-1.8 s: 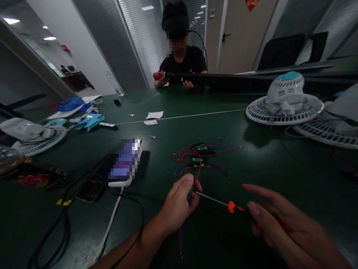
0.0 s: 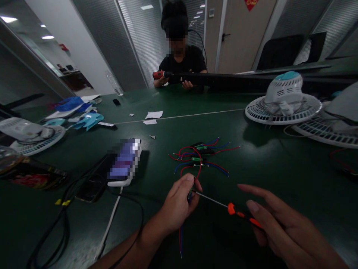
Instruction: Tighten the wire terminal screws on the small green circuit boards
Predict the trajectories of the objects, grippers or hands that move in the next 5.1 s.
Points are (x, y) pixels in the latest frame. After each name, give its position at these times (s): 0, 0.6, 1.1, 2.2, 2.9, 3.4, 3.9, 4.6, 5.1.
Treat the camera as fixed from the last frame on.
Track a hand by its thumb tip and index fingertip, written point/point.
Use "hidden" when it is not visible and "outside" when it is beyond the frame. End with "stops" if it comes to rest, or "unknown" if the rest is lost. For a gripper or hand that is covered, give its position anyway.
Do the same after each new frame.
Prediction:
right hand: (248, 199)/(236, 191) (248, 198)/(246, 184) (251, 195)/(240, 188) (249, 199)/(239, 191) (248, 202)/(241, 190) (249, 201)/(239, 192) (247, 204)/(241, 192) (247, 203)/(241, 187) (256, 201)/(239, 190)

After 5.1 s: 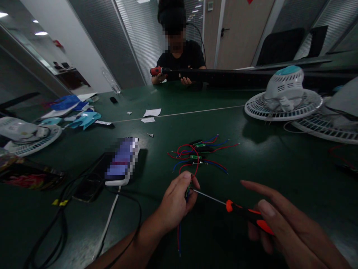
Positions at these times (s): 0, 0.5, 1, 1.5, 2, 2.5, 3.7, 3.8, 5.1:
right hand: (255, 199)/(238, 187) (251, 203)/(240, 186) (252, 205)/(243, 188) (246, 207)/(245, 188) (257, 193)/(240, 189) (249, 203)/(241, 187) (252, 203)/(242, 188) (252, 204)/(242, 188) (248, 202)/(244, 186)

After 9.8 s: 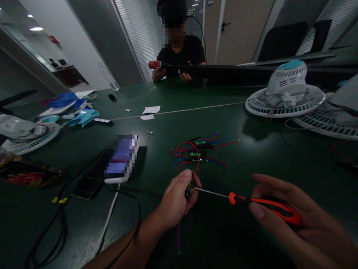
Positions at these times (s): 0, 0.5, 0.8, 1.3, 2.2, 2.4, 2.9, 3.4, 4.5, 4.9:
right hand: (253, 201)/(251, 182) (255, 195)/(249, 178) (256, 199)/(254, 180) (263, 191)/(245, 183) (256, 199)/(249, 181) (258, 193)/(242, 184) (253, 198)/(249, 181) (254, 199)/(247, 182) (256, 202)/(248, 182) (256, 196)/(243, 182)

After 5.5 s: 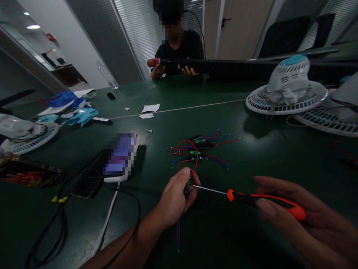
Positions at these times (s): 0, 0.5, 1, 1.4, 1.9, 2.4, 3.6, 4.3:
right hand: (257, 199)/(252, 184) (270, 188)/(249, 186) (265, 190)/(253, 176) (268, 185)/(244, 187) (260, 192)/(250, 178) (261, 187)/(244, 183) (259, 197)/(247, 180) (257, 194)/(246, 184)

